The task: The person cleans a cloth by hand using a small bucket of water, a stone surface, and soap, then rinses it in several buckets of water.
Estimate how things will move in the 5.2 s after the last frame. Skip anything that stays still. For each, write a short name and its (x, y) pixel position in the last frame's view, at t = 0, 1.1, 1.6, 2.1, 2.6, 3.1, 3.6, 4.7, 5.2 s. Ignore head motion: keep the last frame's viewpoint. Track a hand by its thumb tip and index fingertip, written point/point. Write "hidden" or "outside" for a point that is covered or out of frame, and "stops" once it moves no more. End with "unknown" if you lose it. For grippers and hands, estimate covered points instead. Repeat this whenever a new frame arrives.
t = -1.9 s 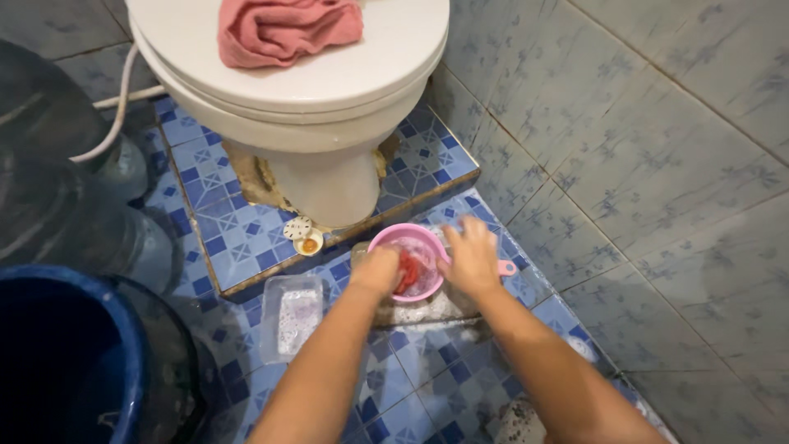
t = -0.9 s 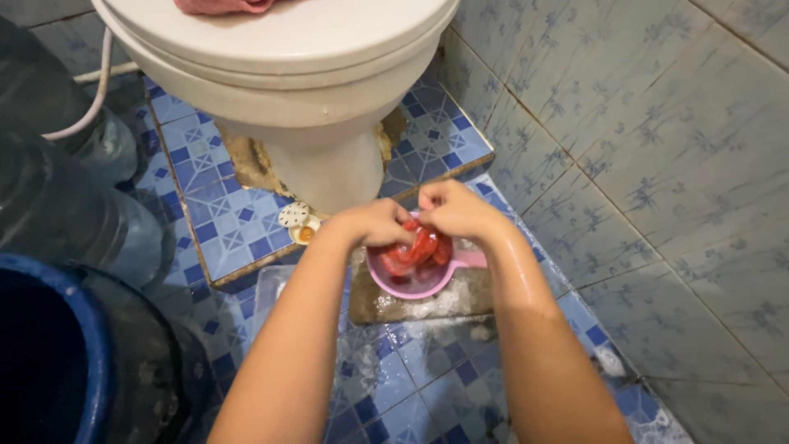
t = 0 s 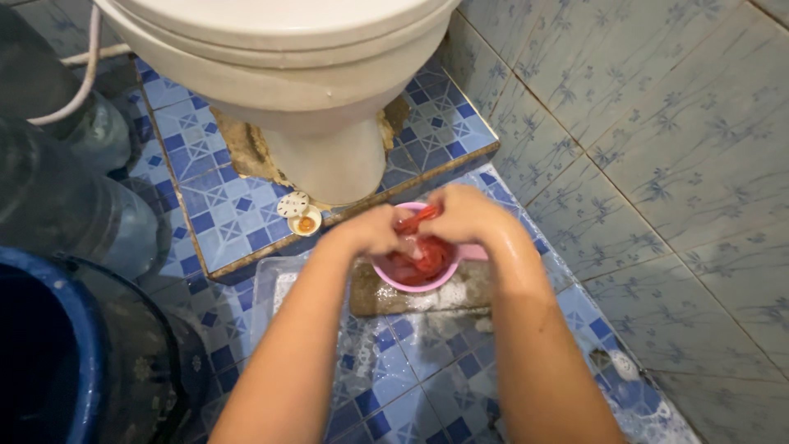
red cloth: (420, 247) (413, 246) (428, 219) (428, 216) (431, 219) (434, 223) (424, 219) hidden hidden
left hand: (416, 262)/(420, 238) (400, 251)/(412, 225) (416, 220)/(413, 214) (392, 199)/(389, 201) (398, 250)/(414, 219) (431, 226)/(439, 175) (411, 184)/(427, 183) (449, 171)/(454, 188) (406, 181)/(413, 188)
right hand: (426, 234)/(434, 220) (410, 252)/(413, 241) (443, 175)/(441, 182) (450, 168)/(454, 173) (403, 272)/(405, 268) (448, 187)/(426, 197) (438, 175)/(420, 187) (428, 230)/(432, 222) (431, 214)/(436, 214)

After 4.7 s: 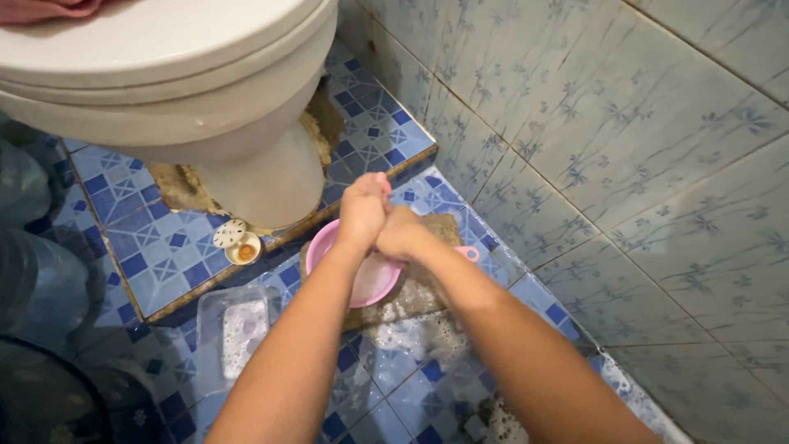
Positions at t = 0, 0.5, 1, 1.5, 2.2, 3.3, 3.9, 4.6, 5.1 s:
pink plastic water dipper: (357, 265) (357, 265) (357, 265) (357, 265) (357, 265) (368, 251) (363, 241) outside hidden
red cloth: hidden hidden (323, 188) (323, 282) hidden (348, 261) (345, 256) outside hidden
left hand: (381, 177)/(389, 193) (346, 192)/(355, 198) (305, 162)/(322, 160) (310, 211)/(320, 198) (314, 219)/(323, 245) (313, 236)/(303, 237) (309, 226)/(301, 227) outside unknown
right hand: (370, 239)/(375, 230) (370, 223)/(375, 222) (314, 219)/(343, 155) (295, 278)/(282, 258) (319, 300)/(332, 274) (383, 274)/(386, 272) (385, 265)/(378, 286) (89, 364)/(76, 294) unknown

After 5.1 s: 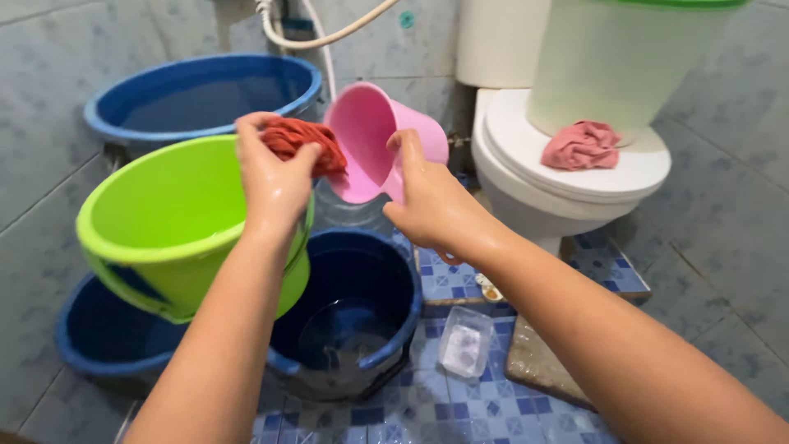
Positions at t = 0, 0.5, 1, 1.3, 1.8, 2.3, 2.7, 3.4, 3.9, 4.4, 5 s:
pink plastic water dipper: (382, 143) (353, 312) (354, 339) (351, 337) (355, 335) (347, 294) (434, 252) (568, 336) (586, 334) stops
red cloth: (303, 143) (354, 271) (337, 302) (332, 306) (333, 306) (355, 268) (449, 251) (564, 339) (579, 339) stops
pink cloth: (582, 146) (582, 146) (582, 146) (582, 146) (582, 146) (582, 146) (582, 146) (582, 146) (582, 146) (583, 154) (618, 186)
left hand: (316, 148)/(279, 121) (352, 282)/(350, 262) (335, 304)/(334, 294) (330, 311)/(330, 306) (334, 316)/(330, 299) (351, 276)/(356, 256) (452, 229)/(450, 219) (552, 314)/(551, 312) (582, 269)/(581, 266) (555, 177)/(557, 154) (614, 192)/(609, 174)
right hand: (397, 209)/(396, 152) (357, 304)/(364, 288) (344, 313)/(351, 313) (342, 315)/(349, 312) (345, 313)/(352, 307) (355, 296)/(366, 296) (475, 279)/(482, 267) (597, 374)/(603, 362) (620, 333)/(621, 327) (571, 184)/(579, 152) (624, 193)/(647, 184)

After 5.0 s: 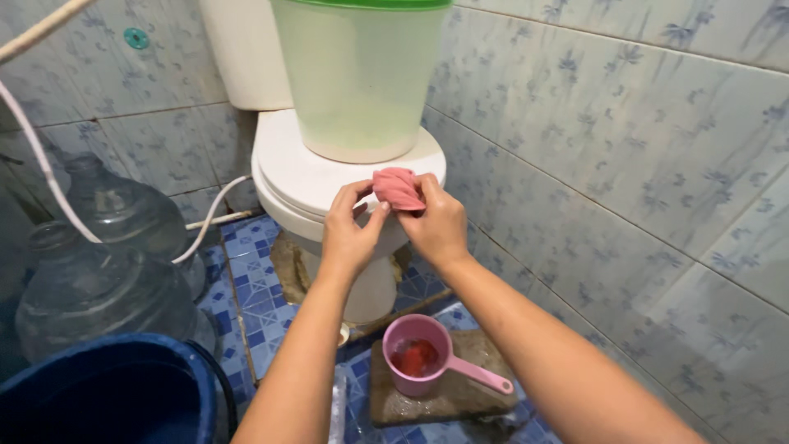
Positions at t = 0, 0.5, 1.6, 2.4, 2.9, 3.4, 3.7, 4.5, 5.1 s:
pink cloth: (398, 189) (431, 254) (418, 272) (439, 278) (460, 268) (496, 285) (473, 277) (458, 280) (455, 283)
left hand: (385, 203)/(374, 184) (418, 214)/(406, 221) (363, 238)/(364, 232) (384, 269)/(382, 266) (384, 227)/(380, 221) (463, 245)/(431, 230) (457, 256)/(453, 250) (415, 259)/(409, 257) (387, 228)/(387, 244)
right hand: (395, 201)/(412, 186) (478, 217)/(476, 220) (505, 207)/(504, 216) (496, 225)/(479, 225) (526, 223)/(516, 200) (523, 223)/(491, 218) (484, 237)/(471, 239) (512, 215)/(503, 225) (517, 228)/(512, 234)

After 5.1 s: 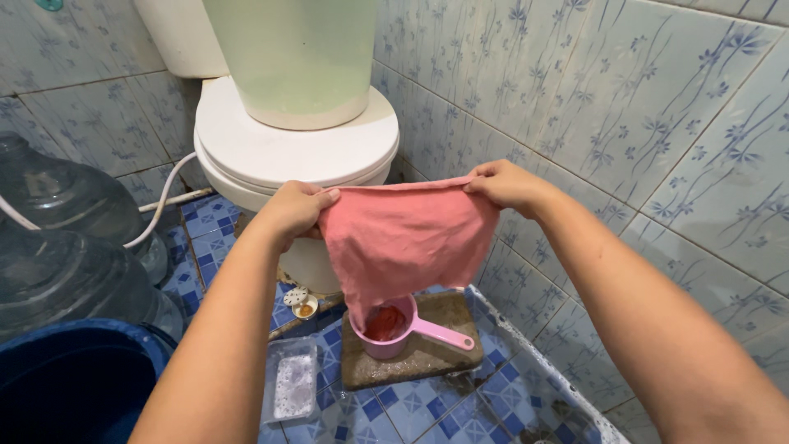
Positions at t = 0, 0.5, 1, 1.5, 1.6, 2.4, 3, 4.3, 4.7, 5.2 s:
pink plastic water dipper: (383, 324) (383, 324) (383, 324) (383, 324) (383, 324) (383, 324) (401, 290) (452, 272) (461, 276) (461, 276)
red cloth: (385, 323) (385, 323) (385, 323) (385, 323) (385, 323) (385, 323) (411, 313) (450, 284) (450, 282) (445, 287)
pink cloth: (407, 243) (421, 252) (402, 235) (379, 188) (364, 166) (270, 154) (270, 154) hidden hidden hidden
left hand: (337, 192)/(339, 209) (379, 194)/(389, 203) (390, 194)/(393, 207) (366, 191)/(374, 199) (334, 157)/(348, 154) (365, 255)/(371, 252) (408, 321)/(407, 317) (406, 323)/(407, 310) (407, 301)/(409, 296) (422, 290)/(428, 287)
right hand: (470, 186)/(467, 193) (433, 177)/(439, 193) (412, 198)/(398, 196) (402, 169)/(395, 148) (388, 166)/(391, 122) (397, 271)/(409, 263) (424, 307)/(443, 310) (468, 287)/(478, 294) (465, 287)/(467, 275) (449, 303)/(456, 300)

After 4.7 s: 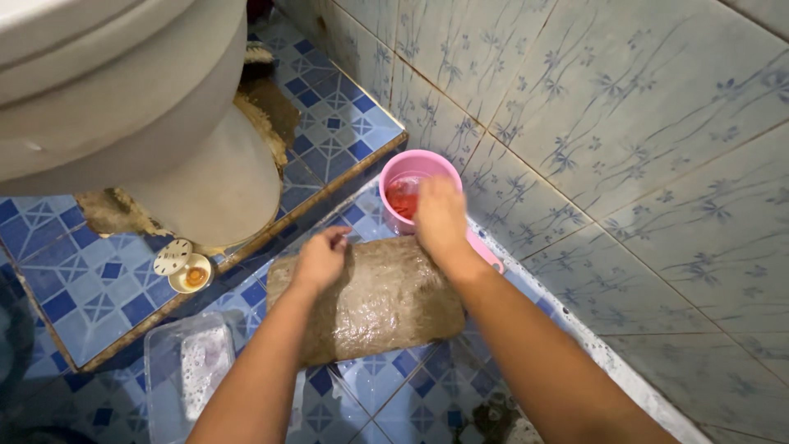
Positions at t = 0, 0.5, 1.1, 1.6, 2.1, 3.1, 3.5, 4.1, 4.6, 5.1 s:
red cloth: (403, 201) (397, 205) (356, 236) (364, 337) (359, 321) (349, 283) (349, 298) (367, 261) (357, 305) (366, 325)
left hand: (344, 240)/(347, 230) (363, 224)/(371, 218) (322, 209)/(351, 204) (368, 281)/(353, 294) (340, 328)/(336, 336) (324, 293)/(312, 256) (313, 269)/(324, 263) (307, 259)/(314, 247) (322, 339)/(325, 326) (334, 345)/(336, 342)
right hand: (424, 207)/(426, 189) (404, 226)/(414, 218) (361, 197)/(341, 211) (351, 336)/(355, 335) (329, 380)/(335, 367) (376, 253)/(369, 244) (379, 276)/(369, 259) (400, 231)/(394, 222) (399, 308)/(397, 299) (406, 354)/(411, 351)

